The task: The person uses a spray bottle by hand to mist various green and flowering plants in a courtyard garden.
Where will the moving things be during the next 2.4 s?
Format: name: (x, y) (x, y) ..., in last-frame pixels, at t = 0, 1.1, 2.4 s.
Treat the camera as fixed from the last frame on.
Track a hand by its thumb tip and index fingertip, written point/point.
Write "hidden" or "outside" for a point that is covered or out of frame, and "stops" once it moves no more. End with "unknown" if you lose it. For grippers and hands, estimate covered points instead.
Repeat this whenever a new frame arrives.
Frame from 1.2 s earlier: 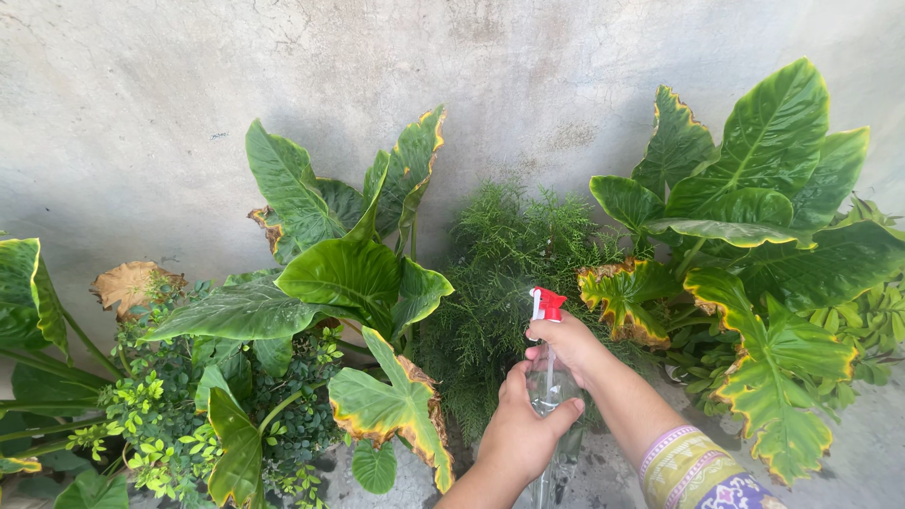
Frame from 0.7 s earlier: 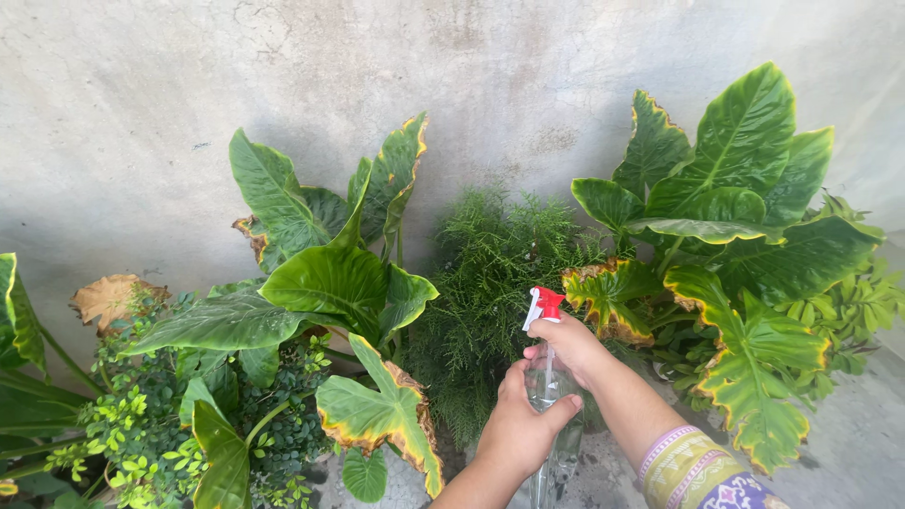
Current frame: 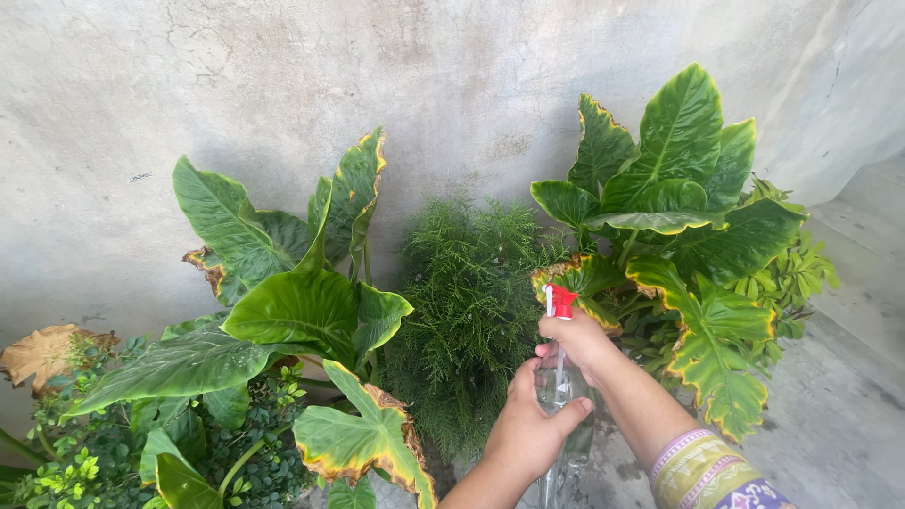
clear spray bottle with red and white nozzle: (560, 387) (601, 395) (632, 371)
left hand: (588, 405)/(535, 358) (636, 411)/(575, 363) (680, 384)/(606, 347)
right hand: (542, 326)/(547, 318) (583, 336)/(578, 329) (601, 313)/(597, 308)

